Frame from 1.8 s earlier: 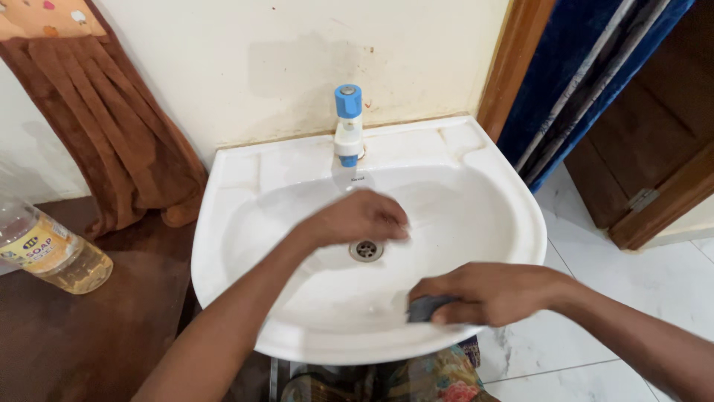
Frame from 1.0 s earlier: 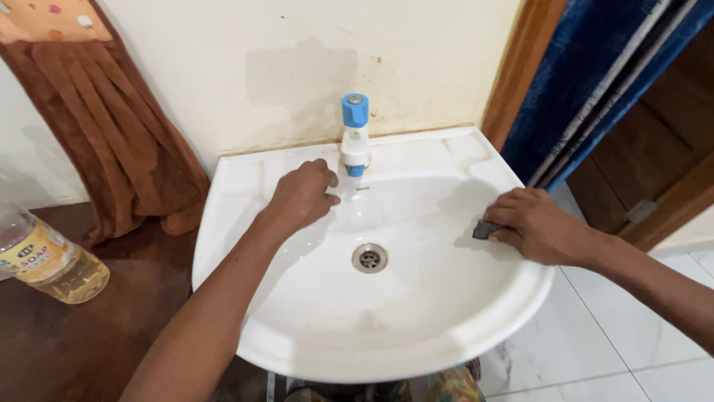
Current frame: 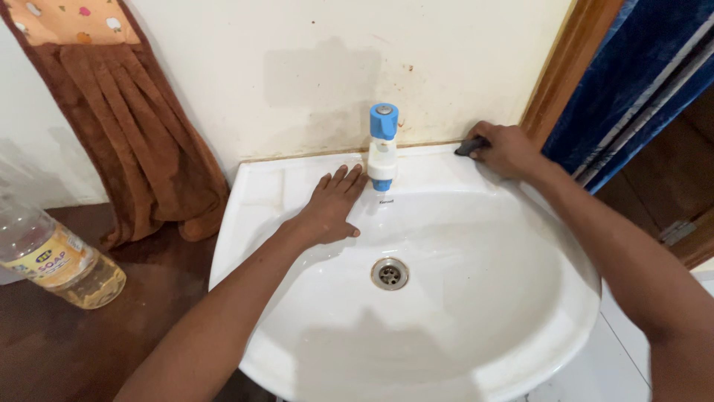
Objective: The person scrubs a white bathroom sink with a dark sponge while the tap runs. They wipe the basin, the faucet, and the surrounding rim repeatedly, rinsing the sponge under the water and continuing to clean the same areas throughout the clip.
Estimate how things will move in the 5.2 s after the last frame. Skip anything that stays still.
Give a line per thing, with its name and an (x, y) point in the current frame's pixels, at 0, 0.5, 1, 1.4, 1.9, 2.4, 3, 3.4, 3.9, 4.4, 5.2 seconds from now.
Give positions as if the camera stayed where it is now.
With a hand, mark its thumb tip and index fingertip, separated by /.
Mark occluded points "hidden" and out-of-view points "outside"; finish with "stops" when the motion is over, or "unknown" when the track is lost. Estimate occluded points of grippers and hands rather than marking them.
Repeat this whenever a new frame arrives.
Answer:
dark sponge cloth: (471, 146) (512, 168) (481, 160) (453, 172) (415, 188) (359, 201) (350, 158) (369, 203) (273, 184) (349, 182) (305, 188)
left hand: (355, 234)/(365, 172) (353, 231)/(365, 172) (354, 229)/(364, 172) (362, 217)/(361, 171) (368, 221)/(361, 172) (359, 196)/(357, 157) (352, 170)/(355, 161) (371, 191)/(366, 176) (275, 181)/(272, 177) (347, 181)/(346, 173) (301, 186)/(307, 175)
right hand: (475, 153)/(471, 140) (506, 176)/(511, 163) (486, 160)/(486, 158) (400, 160)/(390, 144) (399, 188)/(402, 179) (377, 194)/(372, 183) (423, 178)/(421, 169) (423, 183)/(418, 174) (430, 177)/(423, 168) stops

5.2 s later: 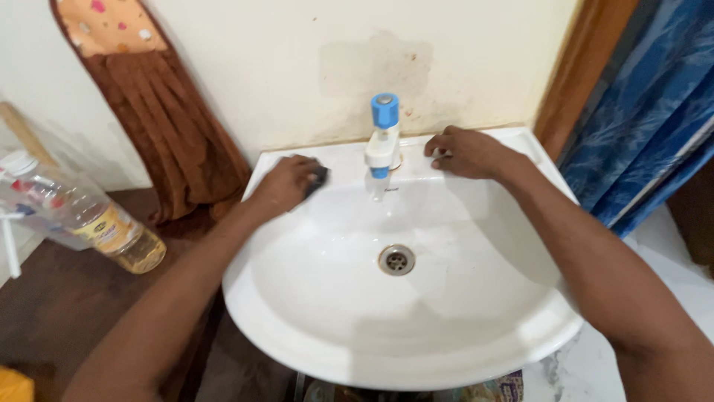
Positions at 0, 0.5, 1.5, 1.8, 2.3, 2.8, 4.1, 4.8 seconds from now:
dark sponge cloth: (317, 179) (296, 190) (452, 244) (369, 250) (371, 262) (313, 270) (455, 211) (410, 220)
left hand: (313, 177)/(319, 167) (297, 209)/(287, 170) (442, 275)/(463, 247) (358, 268)/(382, 252) (363, 240)/(375, 237) (359, 223)/(377, 220) (364, 196)/(367, 186) (376, 173)/(379, 148)
right hand: (437, 165)/(431, 156) (436, 164)/(430, 155) (438, 168)/(434, 159) (439, 172)/(436, 171) (388, 258)/(377, 243) (315, 269)/(306, 269) (468, 220)/(466, 209) (406, 217)/(409, 210)

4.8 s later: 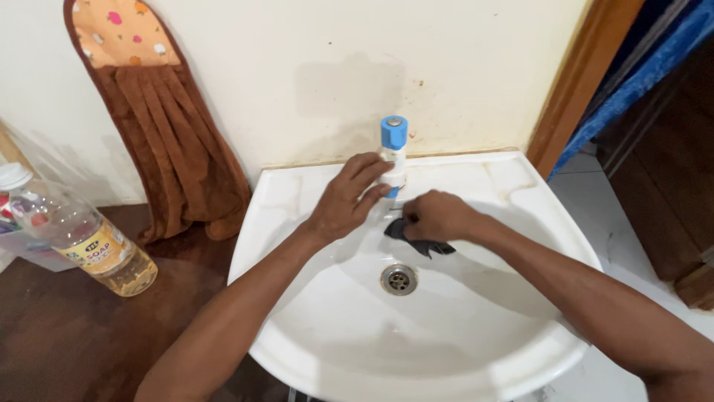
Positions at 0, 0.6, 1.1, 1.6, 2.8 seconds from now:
dark sponge cloth: (416, 237) (414, 186) (414, 221) (414, 230) (386, 235)
left hand: (387, 190)/(390, 166) (417, 136)/(417, 130) (393, 132)/(395, 135) (378, 184)/(391, 193) (388, 238)/(387, 219)
right hand: (412, 234)/(414, 227) (420, 196)/(423, 179) (410, 189)/(395, 205) (400, 195)/(386, 190) (393, 209)/(393, 213)

